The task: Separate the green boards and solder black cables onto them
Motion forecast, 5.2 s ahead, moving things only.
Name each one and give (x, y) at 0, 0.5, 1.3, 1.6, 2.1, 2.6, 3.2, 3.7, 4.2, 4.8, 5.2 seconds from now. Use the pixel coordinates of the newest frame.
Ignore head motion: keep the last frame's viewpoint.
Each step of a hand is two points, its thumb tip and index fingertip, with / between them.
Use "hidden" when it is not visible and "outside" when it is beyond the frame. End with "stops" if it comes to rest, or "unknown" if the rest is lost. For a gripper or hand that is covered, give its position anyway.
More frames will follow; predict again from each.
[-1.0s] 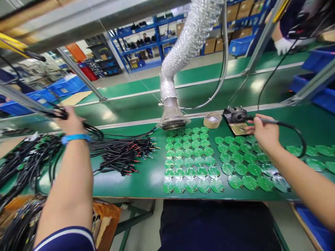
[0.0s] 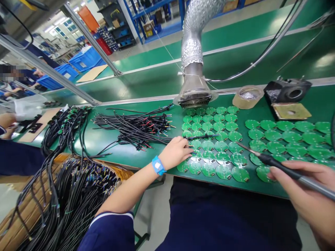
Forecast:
soldering iron: (285, 171) (240, 194) (209, 200) (208, 201) (207, 201) (205, 203) (205, 205) (207, 197) (202, 203) (211, 196) (217, 187)
left hand: (193, 156)/(193, 152) (175, 166)/(180, 162) (178, 169)/(177, 171) (179, 169)/(177, 171) (179, 169)/(178, 170) (180, 171)/(179, 170) (180, 170)/(179, 169) stops
right hand: (268, 169)/(280, 164) (232, 195)/(232, 185) (199, 192)/(195, 188) (198, 193)/(196, 190) (199, 196)/(196, 188) (198, 199)/(195, 191) (197, 199)/(195, 191) (199, 190)/(197, 184) (194, 194)/(192, 188) (200, 187)/(200, 181) (204, 181)/(205, 177)

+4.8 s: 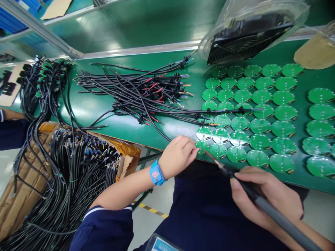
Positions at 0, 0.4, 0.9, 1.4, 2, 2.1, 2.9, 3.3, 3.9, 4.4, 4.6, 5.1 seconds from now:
soldering iron: (254, 196) (259, 182) (256, 184) (265, 182) (319, 198) (324, 202) (274, 211) (264, 209) (270, 209) (260, 208) (260, 208) (277, 201)
long black cable: (148, 113) (149, 112) (151, 112) (150, 111) (156, 106) stops
long black cable: hidden hidden hidden hidden (170, 113) (170, 112) (166, 124) stops
left hand: (198, 151)/(196, 151) (200, 151)/(195, 151) (199, 150)/(193, 150) (200, 149)/(193, 152) (214, 128)/(209, 123) (215, 127)/(208, 124) (216, 157)/(214, 158) (215, 157)/(214, 156) (214, 157)/(213, 156) (215, 157)/(212, 157) (216, 155)/(212, 157) (216, 153)/(213, 155)
right hand: (232, 179)/(236, 174) (234, 170)/(239, 167) (231, 171)/(235, 167) (238, 171)/(245, 166) (293, 187)/(310, 185) (295, 190)/(314, 190) (251, 197)/(259, 195) (243, 195)/(251, 194) (247, 193)/(255, 192) (240, 192)/(245, 191) (242, 194)/(246, 193) (249, 184)/(257, 181)

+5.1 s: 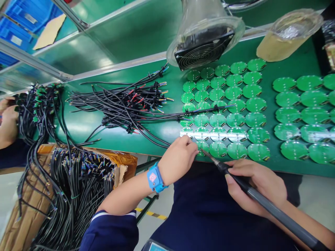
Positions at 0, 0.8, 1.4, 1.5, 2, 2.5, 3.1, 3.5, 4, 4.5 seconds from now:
soldering iron: (249, 190) (265, 187) (282, 183) (287, 186) (279, 211) (271, 205) (268, 204) (283, 211) (260, 205) (292, 205)
long black cable: hidden hidden (153, 114) (154, 113) (156, 131) stops
left hand: (197, 151)/(197, 154) (196, 149)/(194, 154) (195, 114)/(194, 109) (198, 111)/(194, 110) (215, 158)/(215, 158) (215, 158)/(213, 157) (214, 159)/(213, 157) (214, 159)/(212, 157) (215, 156)/(211, 156) (215, 154)/(210, 156)
right hand: (227, 177)/(230, 174) (242, 174)/(247, 171) (258, 173)/(271, 167) (260, 175)/(273, 169) (258, 199)/(266, 201) (251, 191)/(255, 192) (250, 191)/(256, 190) (259, 193)/(262, 189) (241, 190)/(246, 188) (262, 186)/(269, 182)

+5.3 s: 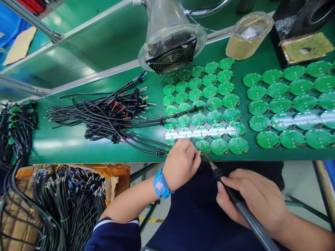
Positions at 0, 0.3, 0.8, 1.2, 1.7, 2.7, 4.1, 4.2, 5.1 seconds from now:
soldering iron: (236, 198) (242, 200) (254, 187) (248, 189) (261, 194) (291, 204) (269, 201) (266, 201) (270, 201)
long black cable: (142, 125) (142, 125) (142, 125) (142, 125) (142, 125) (151, 138) stops
left hand: (199, 154)/(196, 155) (199, 153)/(197, 155) (199, 152)/(199, 153) (198, 150)/(198, 152) (191, 140)/(188, 134) (220, 155)/(219, 155) (218, 153)/(214, 155) stops
right hand: (221, 185)/(223, 184) (228, 187)/(230, 189) (236, 175)/(238, 172) (232, 177)/(235, 173) unknown

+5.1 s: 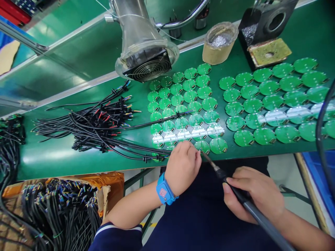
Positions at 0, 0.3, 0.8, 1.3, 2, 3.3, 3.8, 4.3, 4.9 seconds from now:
soldering iron: (242, 198) (263, 191) (252, 188) (262, 193) (294, 185) (274, 199) (269, 197) (292, 198) (273, 190)
long black cable: (140, 126) (140, 126) (140, 126) (140, 126) (138, 124) (142, 141) stops
left hand: (199, 153)/(197, 156) (199, 153)/(198, 155) (199, 151)/(200, 153) (198, 150)/(199, 154) (192, 114)/(191, 112) (217, 153)/(213, 153) (217, 152)/(212, 155) (217, 151)/(213, 154) (215, 148)/(214, 151)
right hand: (228, 185)/(230, 184) (242, 179)/(246, 175) (232, 175)/(234, 172) (238, 179)/(241, 175) (268, 175)/(281, 172) (255, 186)/(257, 186) (250, 183)/(254, 184) (264, 183)/(272, 180) (250, 177)/(254, 175)

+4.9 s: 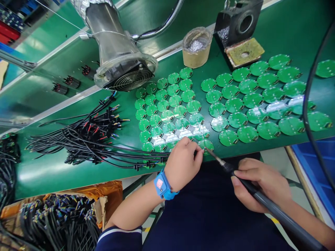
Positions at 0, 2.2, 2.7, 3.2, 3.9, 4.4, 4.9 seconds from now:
soldering iron: (252, 189) hidden (221, 155) (219, 154) (227, 154) (208, 162) (203, 178)
bunch of short black cables: hidden (94, 149) (90, 154) (112, 146) (148, 134) stops
left hand: (201, 151)/(201, 154) (86, 160)/(79, 142) (87, 160)/(89, 154) unknown

